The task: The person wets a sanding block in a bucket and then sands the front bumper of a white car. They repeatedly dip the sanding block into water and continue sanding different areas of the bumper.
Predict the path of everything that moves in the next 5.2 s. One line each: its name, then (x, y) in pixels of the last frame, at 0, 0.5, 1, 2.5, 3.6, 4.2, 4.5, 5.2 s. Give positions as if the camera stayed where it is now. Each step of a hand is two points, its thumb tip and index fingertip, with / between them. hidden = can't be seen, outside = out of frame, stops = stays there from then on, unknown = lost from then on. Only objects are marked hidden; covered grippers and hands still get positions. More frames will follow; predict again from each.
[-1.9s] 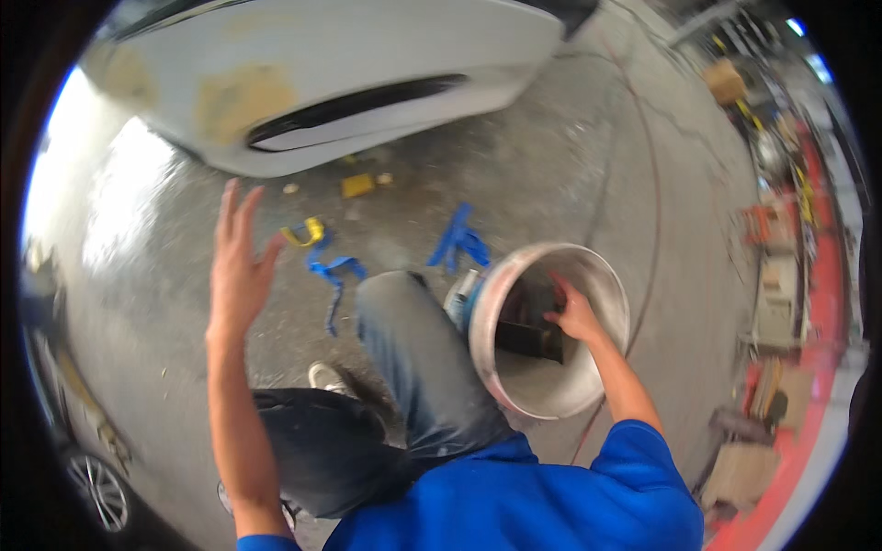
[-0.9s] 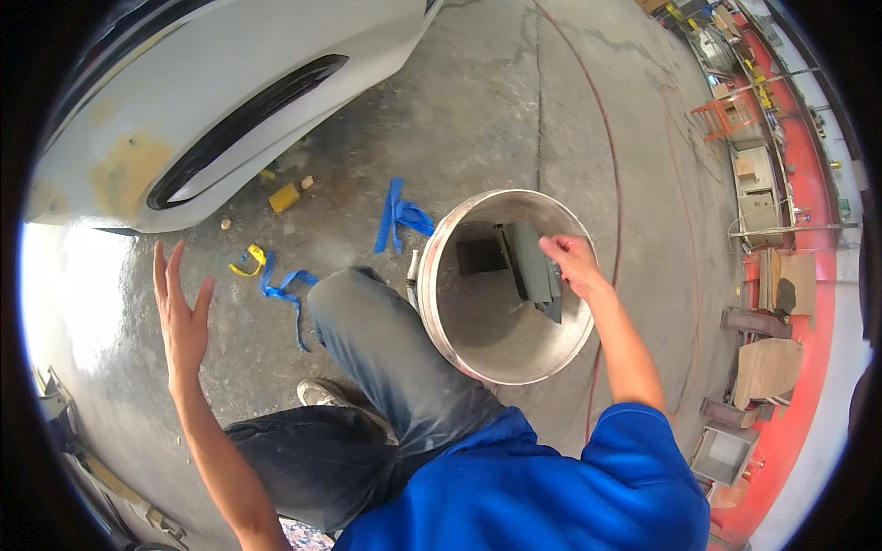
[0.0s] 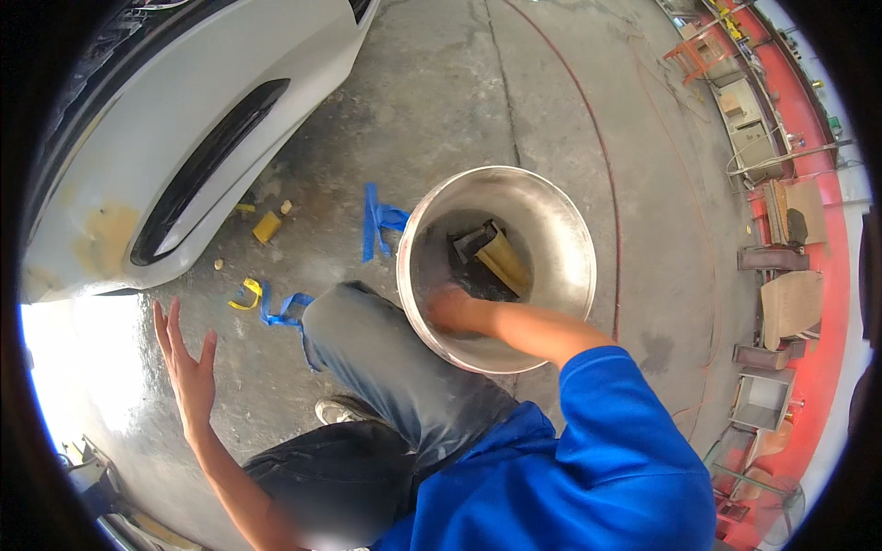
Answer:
sanding block wrapped in black and yellow sandpaper: (502, 260) hidden hidden hidden (340, 163) (206, 259) (215, 253) (156, 298)
small yellow sanding pad: hidden (439, 291) (521, 222) hidden (442, 350) hidden hidden hidden
left hand: (204, 334)/(174, 300) (205, 339)/(174, 304) (219, 321)/(191, 282) unknown
right hand: (445, 319)/(433, 308) (448, 294)/(431, 290) (533, 244)/(515, 213) (469, 318)/(470, 303) (339, 139)/(356, 141) (197, 300)/(193, 259) (205, 251)/(206, 241) (131, 308)/(133, 305)

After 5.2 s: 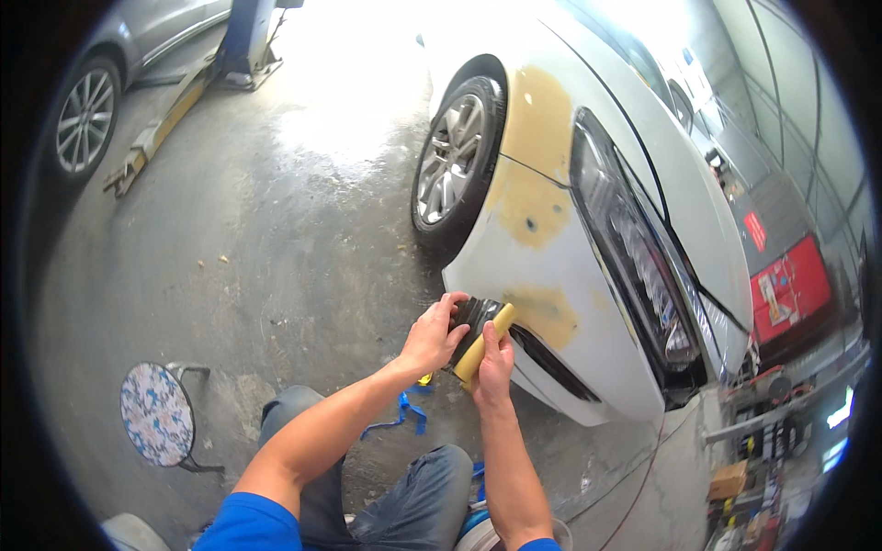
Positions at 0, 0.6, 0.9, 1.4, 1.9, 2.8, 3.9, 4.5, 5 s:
sanding block wrapped in black and yellow sandpaper: (481, 339) (474, 321) (478, 318) (459, 347) (460, 342) (479, 367) (506, 387) (488, 386) (502, 412)
left hand: (466, 321)/(462, 298) (475, 318)/(463, 301) (464, 337)/(456, 305) (456, 346)/(467, 327) (456, 342)/(456, 308) (475, 352)/(470, 342) (502, 381)/(488, 372) (491, 356)/(474, 358) (507, 403)/(501, 397)
right hand: (490, 325)/(485, 319) (483, 315)/(470, 307) (469, 323)/(471, 313) (463, 341)/(470, 340) (459, 345)/(455, 335) (493, 349)/(497, 344) (511, 379)/(513, 369) (492, 395)/(486, 398) (510, 433)/(515, 409)

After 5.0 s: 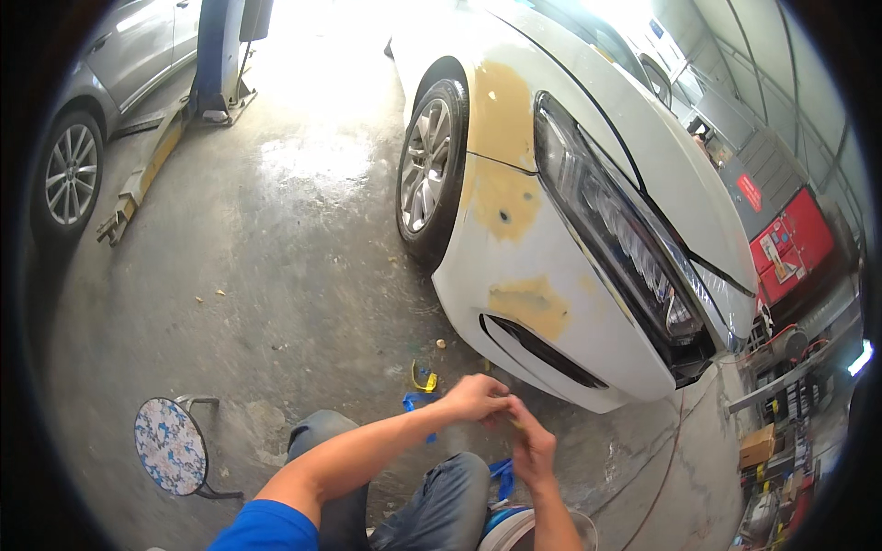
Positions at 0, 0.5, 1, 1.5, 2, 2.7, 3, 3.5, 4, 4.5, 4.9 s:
sanding block wrapped in black and yellow sandpaper: (507, 409) (577, 524) (599, 501) (629, 465) (572, 346) (506, 238) (550, 309) (478, 292) (485, 223) (474, 261) (494, 280)
left hand: (511, 400)/(505, 394) (506, 377)/(493, 357) (492, 369)/(481, 350) (499, 358)/(490, 343) (468, 352)/(460, 334) (453, 346)/(453, 338) (452, 339)/(449, 330) (485, 300)/(478, 275) (502, 221)/(480, 192) (486, 256)/(464, 241) (514, 276)/(487, 253)
right hand: (517, 429)/(518, 404) (575, 527)/(581, 516) (506, 538)/(500, 530) (627, 463)/(613, 456) (584, 349)/(581, 315) (520, 248)/(515, 207) (558, 303)/(542, 267) (480, 299)/(480, 281) (592, 298)/(590, 267) (599, 298)/(601, 264) (598, 297)/(598, 262)

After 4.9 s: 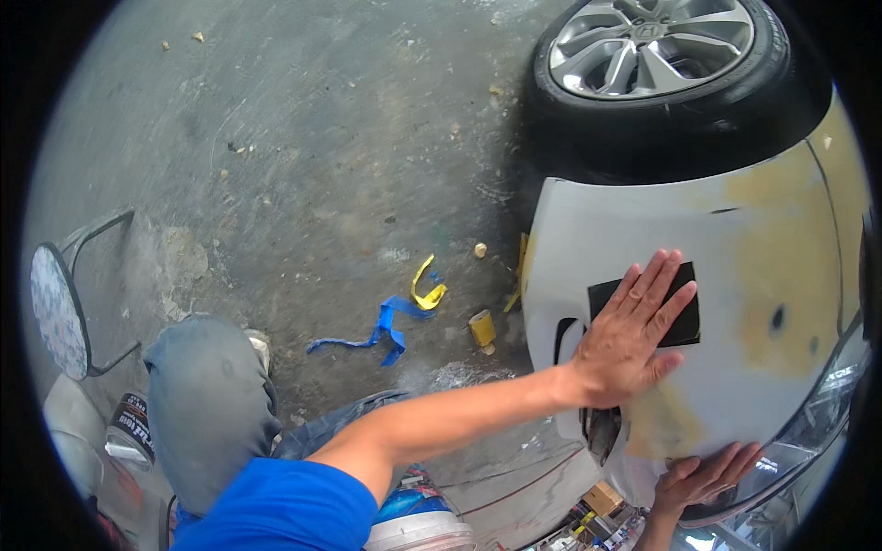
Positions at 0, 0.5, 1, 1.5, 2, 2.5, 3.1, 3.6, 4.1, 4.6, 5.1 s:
sanding block wrapped in black and yellow sandpaper: (644, 307) (544, 206) (559, 221) (554, 248) (554, 227) (653, 237) (687, 229) (574, 209) (589, 219) (603, 226) (685, 315)
left hand: (669, 335)/(671, 262) (546, 201)/(533, 190) (581, 224)/(547, 194) (577, 248)/(538, 219) (609, 239)/(566, 197) (698, 288)/(671, 203) (709, 257)/(694, 182) (600, 218)/(574, 180) (598, 219)/(584, 190) (628, 241)/(609, 183) (701, 375)/(722, 286)

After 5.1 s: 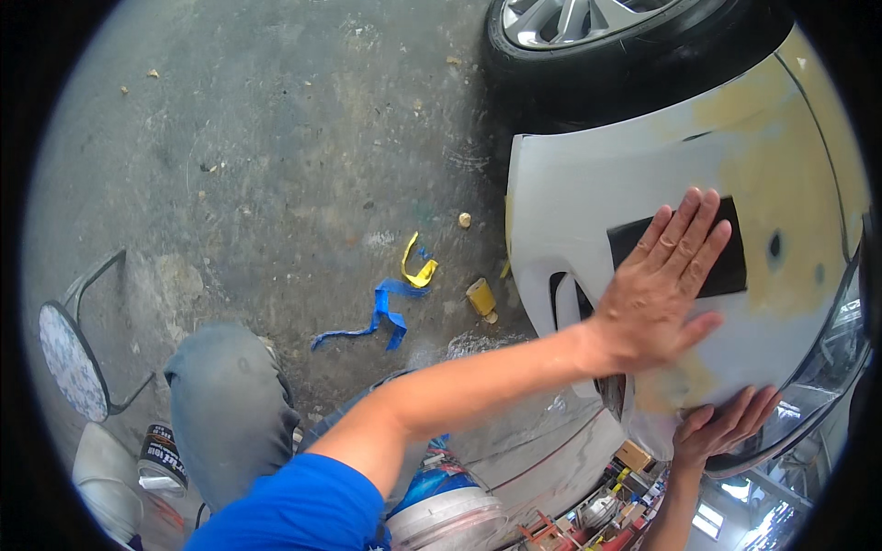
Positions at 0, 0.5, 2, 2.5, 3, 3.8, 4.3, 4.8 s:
sanding block wrapped in black and yellow sandpaper: (677, 253) (648, 294) (544, 448) (644, 389) (639, 333) (632, 326) (633, 313) (636, 304)
left hand: (703, 315)/(711, 217) (658, 351)/(689, 284) (589, 261)/(672, 257) (550, 288)/(589, 234) (563, 275)/(562, 262) (587, 263)/(604, 284) (588, 264)/(601, 289) (596, 274)/(605, 298)
right hand: (713, 407)/(753, 385) (705, 398)/(738, 372) (537, 448)/(562, 428) (660, 387)/(672, 346) (653, 340)/(667, 278) (648, 327)/(661, 265) (657, 332)/(668, 268) (656, 307)/(660, 239)

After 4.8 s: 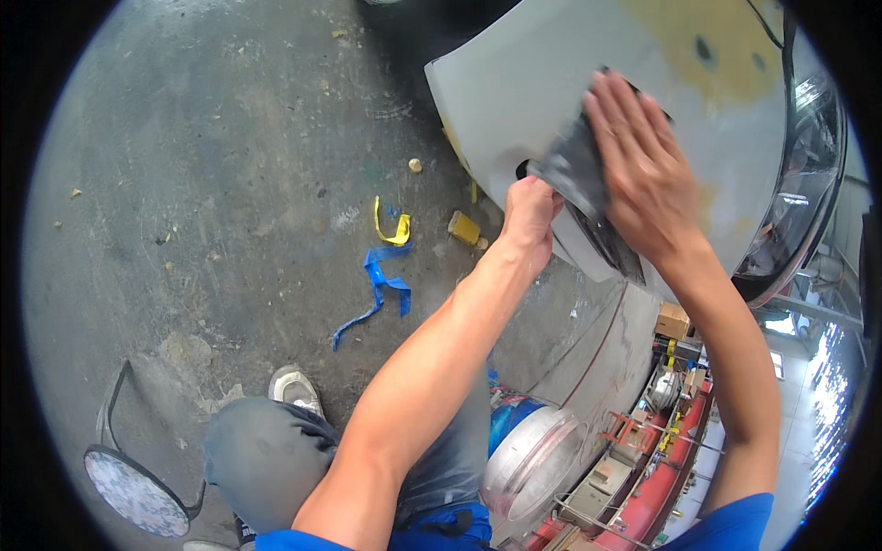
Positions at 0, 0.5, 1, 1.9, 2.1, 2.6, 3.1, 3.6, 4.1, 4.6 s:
sanding block wrapped in black and yellow sandpaper: (595, 154) (605, 167) (580, 131) (656, 233) (679, 241) (612, 278) (594, 260) (633, 187) (604, 165) (610, 160)
left hand: (547, 148)/(567, 168) (538, 141)/(560, 162) (564, 153)/(571, 164) (539, 144)/(539, 161) (572, 149)/(538, 121) (595, 220)/(594, 187) (592, 186)/(577, 189) (556, 140)/(570, 170) (548, 149)/(551, 150) (552, 146)/(560, 152)
right hand: (615, 150)/(588, 88) (627, 163)/(603, 101) (628, 156)/(592, 95) (672, 231)/(667, 175) (668, 242)/(677, 215) (621, 262)/(613, 250) (623, 263)/(627, 216) (658, 189)/(629, 133) (632, 170)/(606, 110) (629, 168)/(606, 108)

